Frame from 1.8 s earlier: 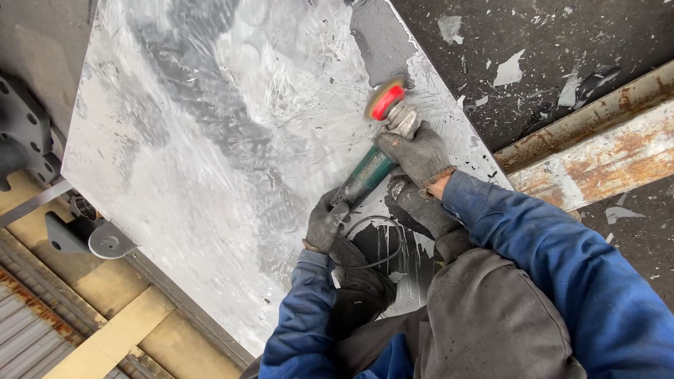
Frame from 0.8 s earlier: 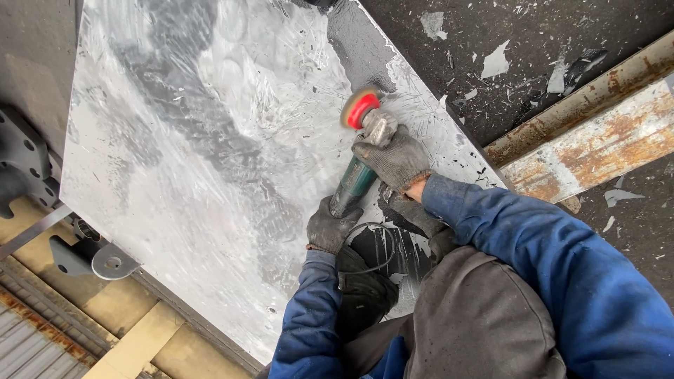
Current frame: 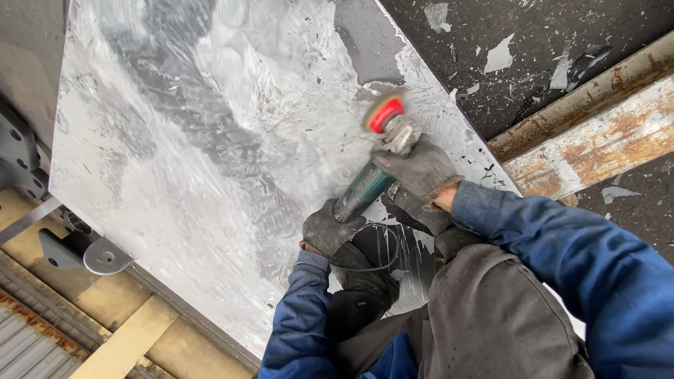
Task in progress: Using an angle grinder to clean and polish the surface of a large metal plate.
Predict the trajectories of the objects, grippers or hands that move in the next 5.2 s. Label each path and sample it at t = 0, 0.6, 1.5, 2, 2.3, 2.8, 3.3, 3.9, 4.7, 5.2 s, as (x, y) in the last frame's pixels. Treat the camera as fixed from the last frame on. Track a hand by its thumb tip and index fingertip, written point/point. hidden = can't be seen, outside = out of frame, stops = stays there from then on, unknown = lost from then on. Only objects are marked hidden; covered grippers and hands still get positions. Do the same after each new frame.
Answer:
green angle grinder with red wire brush: (379, 171) (381, 155) (376, 107) (377, 106) (439, 100) (384, 138) (379, 116) (380, 91) (374, 134) (382, 103)
left hand: (364, 218)/(342, 205) (369, 207)/(348, 197) (376, 170)/(350, 167) (375, 167)/(349, 164) (409, 174)/(381, 159) (385, 188)/(356, 178) (385, 170)/(363, 163) (385, 155)/(363, 152) (387, 187)/(367, 183) (390, 163)/(371, 161)
right hand: (361, 151)/(391, 149) (374, 127)/(405, 122) (364, 80)/(401, 75) (365, 80)/(403, 80) (438, 60)/(463, 67) (379, 126)/(407, 105) (363, 94)/(396, 81) (372, 71)/(399, 58) (355, 106)/(384, 101) (364, 82)/(400, 72)

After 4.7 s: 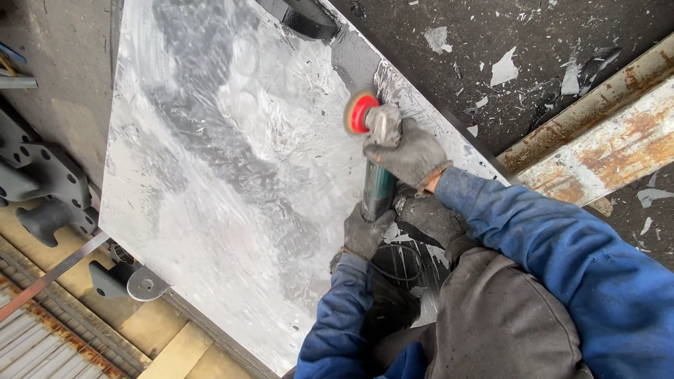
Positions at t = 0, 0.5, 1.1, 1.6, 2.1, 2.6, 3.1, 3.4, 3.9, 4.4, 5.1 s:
green angle grinder with red wire brush: (381, 163) (387, 135) (385, 139) (382, 164) (378, 162) (386, 151) (384, 164) (386, 159) (388, 153) (407, 145) (470, 120)
left hand: (397, 212)/(379, 208) (399, 190)/(381, 187) (401, 195)/(384, 192) (399, 216)/(386, 210) (395, 214)/(384, 208) (398, 206)/(386, 199) (399, 216)/(385, 211) (402, 215)/(392, 209) (403, 210)/(393, 204) (430, 208)/(417, 205) (475, 172)/(474, 138)
right hand: (360, 142)/(388, 134) (367, 120)/(402, 107) (361, 123)/(395, 107) (359, 149)/(393, 134) (352, 149)/(386, 133) (364, 137)/(399, 124) (362, 150)/(402, 132) (360, 146)/(397, 127) (361, 141)/(400, 124) (373, 161)/(393, 151) (461, 157)/(480, 110)

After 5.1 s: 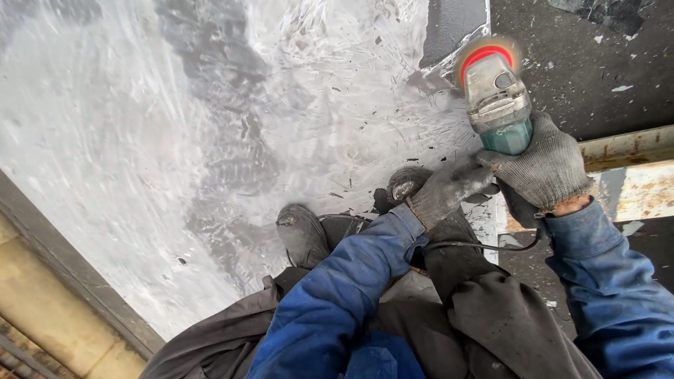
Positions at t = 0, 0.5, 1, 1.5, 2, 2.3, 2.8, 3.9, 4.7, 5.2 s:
green angle grinder with red wire brush: (507, 134) (508, 119) (492, 99) (467, 88) (480, 92) (491, 99) (481, 97) (523, 131) (524, 147) (515, 149)
left hand: (483, 181)/(492, 152) (486, 152)/(498, 145) (471, 139)/(488, 127) (463, 139)/(476, 124) (469, 143)/(482, 129) (479, 149)/(490, 136) (470, 138)/(485, 133) (500, 173)/(519, 164) (501, 188)/(517, 174) (495, 193)/(513, 176)
right hand: (482, 162)/(519, 130) (488, 149)/(521, 106) (473, 129)/(504, 88) (451, 116)/(482, 81) (460, 124)/(495, 89) (469, 132)/(499, 93) (457, 127)/(491, 91) (497, 160)/(531, 125) (497, 176)/(535, 145) (491, 182)/(524, 142)

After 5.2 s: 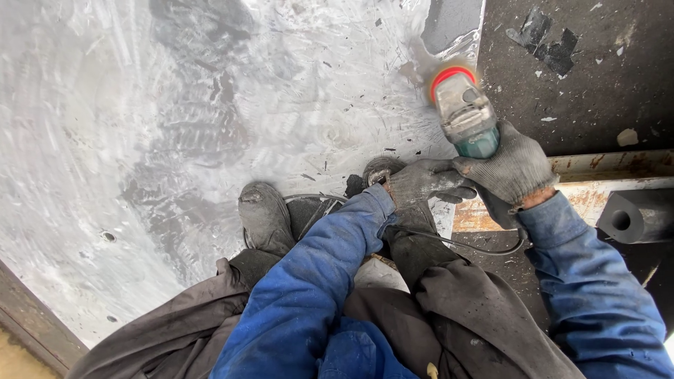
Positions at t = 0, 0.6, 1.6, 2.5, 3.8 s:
green angle grinder with red wire brush: (478, 143) (488, 136) (478, 98) (465, 81) (480, 101)
left hand: (458, 182)/(470, 169) (465, 172)/(469, 158) (459, 136)/(460, 131) (450, 132)/(458, 118) (464, 138)/(465, 130)
right hand: (457, 171)/(485, 138) (453, 151)/(492, 136) (451, 115)/(486, 96) (433, 96)/(472, 79) (447, 116)/(485, 103)

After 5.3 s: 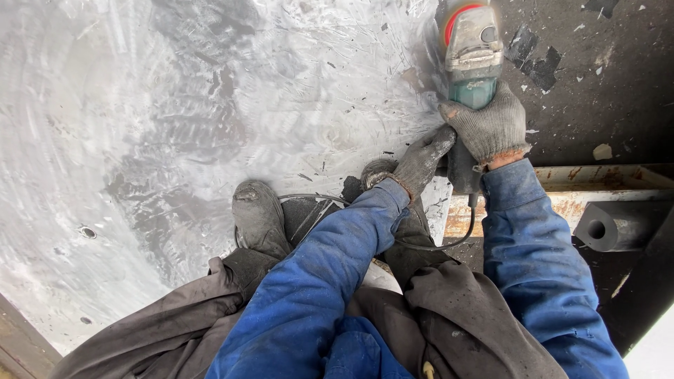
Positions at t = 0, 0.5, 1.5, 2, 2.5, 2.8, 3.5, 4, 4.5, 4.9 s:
green angle grinder with red wire brush: (471, 95) (471, 73) (480, 93) (476, 75) (471, 76) (464, 67) (473, 75) (452, 60) (433, 74) (443, 70)
left hand: (452, 130)/(453, 126) (445, 129)/(454, 125) (458, 134)/(457, 130) (450, 133)/(460, 125) (447, 133)/(458, 128) (442, 129)/(456, 129) (446, 136)/(456, 133) (431, 126)/(452, 130) (431, 138)/(450, 142) (423, 136)/(440, 134)
right hand: (433, 100)/(477, 94) (443, 82)/(470, 65) (445, 95)/(482, 95) (446, 84)/(477, 72) (445, 87)/(473, 72) (438, 82)/(467, 63) (445, 86)/(473, 72) (425, 67)/(458, 56) (407, 100)/(436, 74) (420, 88)/(443, 69)

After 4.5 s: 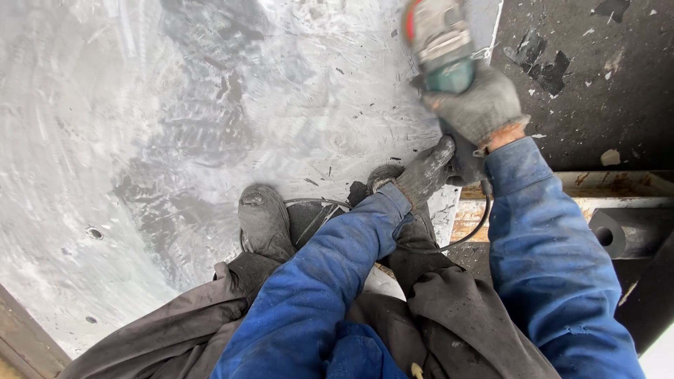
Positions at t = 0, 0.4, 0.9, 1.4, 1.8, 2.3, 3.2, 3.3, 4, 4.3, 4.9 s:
green angle grinder with red wire brush: (450, 78) (460, 74) (410, 80) (415, 61) (418, 57) (406, 50) (402, 53) (395, 52) (387, 59) stops
left hand: (446, 141)/(466, 146) (439, 140)/(456, 138) (398, 121)/(406, 129) (386, 102)/(384, 106) (384, 98)/(380, 104) (375, 91)/(370, 99) (368, 96)/(356, 99) (363, 94)/(351, 97) (345, 96)/(333, 99) (351, 98)/(337, 101) (351, 97)/(339, 101)
right hand: (424, 103)/(453, 77) (437, 91)/(461, 73) (386, 85)/(405, 88) (407, 59)/(410, 68) (418, 50)/(409, 62) (408, 42)/(397, 51) (408, 47)/(396, 48) (399, 53)/(393, 52) (408, 55)/(396, 56) (399, 60)/(392, 56) (399, 59)/(392, 59)

